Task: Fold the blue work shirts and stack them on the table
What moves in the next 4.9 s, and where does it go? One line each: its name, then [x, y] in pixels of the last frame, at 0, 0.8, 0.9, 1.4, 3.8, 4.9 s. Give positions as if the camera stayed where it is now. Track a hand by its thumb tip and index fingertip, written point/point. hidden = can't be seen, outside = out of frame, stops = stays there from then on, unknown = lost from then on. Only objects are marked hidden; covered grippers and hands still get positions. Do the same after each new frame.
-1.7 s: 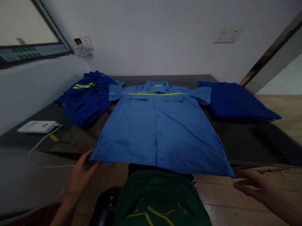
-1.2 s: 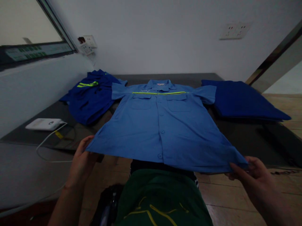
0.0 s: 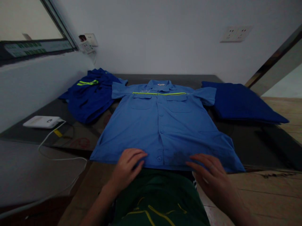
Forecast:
light blue work shirt with neon stripes: [159, 121] [159, 121] [159, 121] [159, 121] [158, 119] [154, 108]
left hand: [140, 161]/[146, 155] [155, 163]/[158, 160] [155, 163]/[160, 159] [160, 165]/[164, 164] [160, 158]/[161, 156] [100, 146]/[101, 145]
right hand: [198, 169]/[187, 163] [169, 164]/[163, 163] [170, 164]/[163, 163] [171, 164]/[163, 157] [150, 94]/[149, 94] [114, 97]/[110, 90]

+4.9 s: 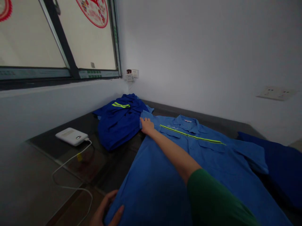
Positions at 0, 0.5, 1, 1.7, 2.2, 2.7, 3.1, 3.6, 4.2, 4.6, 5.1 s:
light blue work shirt with neon stripes: [190, 157] [186, 174] [200, 177] [197, 177] [187, 165] [185, 159] [187, 158] [188, 158] [188, 160] [190, 156] [190, 157]
right hand: [142, 127]/[140, 118] [166, 108]/[163, 102] unknown

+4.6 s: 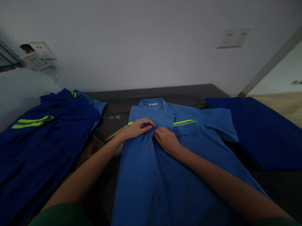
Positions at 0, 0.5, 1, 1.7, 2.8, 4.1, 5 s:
light blue work shirt with neon stripes: [160, 160] [160, 161] [161, 160] [161, 161] [163, 179] stops
left hand: [152, 126]/[155, 126] [152, 135]/[154, 134] [152, 136]/[153, 133] [153, 134]/[155, 133] [154, 136]/[156, 134] [155, 138]/[155, 137] [151, 128]/[149, 119]
right hand: [155, 134]/[154, 135] [160, 141]/[160, 139] [165, 142]/[167, 139] [170, 143]/[165, 145] [160, 146]/[154, 145] [160, 146]/[157, 146] [160, 154]/[154, 145]

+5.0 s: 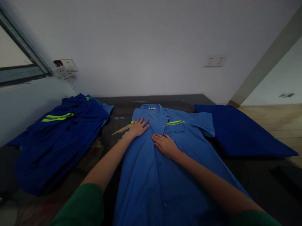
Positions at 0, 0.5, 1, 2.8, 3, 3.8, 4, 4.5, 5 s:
light blue work shirt with neon stripes: [158, 163] [156, 155] [157, 157] [162, 169] [168, 173] [171, 173] [160, 169] [158, 169] [158, 174]
left hand: [149, 126]/[148, 119] [143, 113]/[140, 108] [145, 113]/[141, 109] [206, 134]/[211, 122] [206, 129]/[210, 122] unknown
right hand: [155, 143]/[151, 138] [148, 136]/[147, 131] [148, 140]/[148, 131] unknown

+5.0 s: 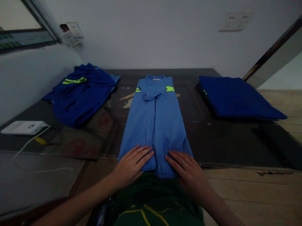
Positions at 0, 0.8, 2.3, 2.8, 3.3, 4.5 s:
left hand: [144, 168]/[154, 154] [144, 184]/[154, 163] [146, 92]/[150, 92] [148, 96]/[152, 96] [154, 97]/[155, 97] [156, 97]/[157, 98]
right hand: [181, 170]/[165, 157] [172, 173]/[159, 163] [157, 98]/[158, 95] [161, 95]/[159, 92] [160, 94]/[159, 92] [163, 91]/[161, 92]

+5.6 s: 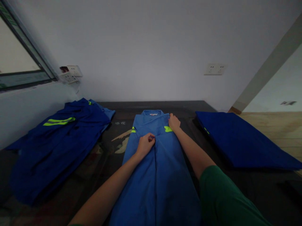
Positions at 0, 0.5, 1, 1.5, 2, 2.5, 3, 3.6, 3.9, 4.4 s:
light blue work shirt with neon stripes: [155, 161] [156, 165] [155, 169] [155, 166] [155, 166] [156, 166] [156, 167] [155, 166] [156, 168] [155, 158]
left hand: [154, 139]/[156, 138] [154, 143]/[156, 138] [166, 219]/[175, 194] outside [150, 148]/[152, 147] [148, 145]/[149, 144] [151, 149]/[155, 147] [153, 153]/[157, 148] [159, 151]/[160, 148] [163, 148]/[165, 137]
right hand: [169, 118]/[169, 115] [157, 138]/[157, 139] [156, 138]/[154, 138] [155, 138]/[153, 138] [164, 140]/[160, 139] [160, 137]/[158, 136] [158, 137]/[155, 137] [157, 140]/[154, 138] [159, 134]/[157, 133] [165, 116]/[165, 113]

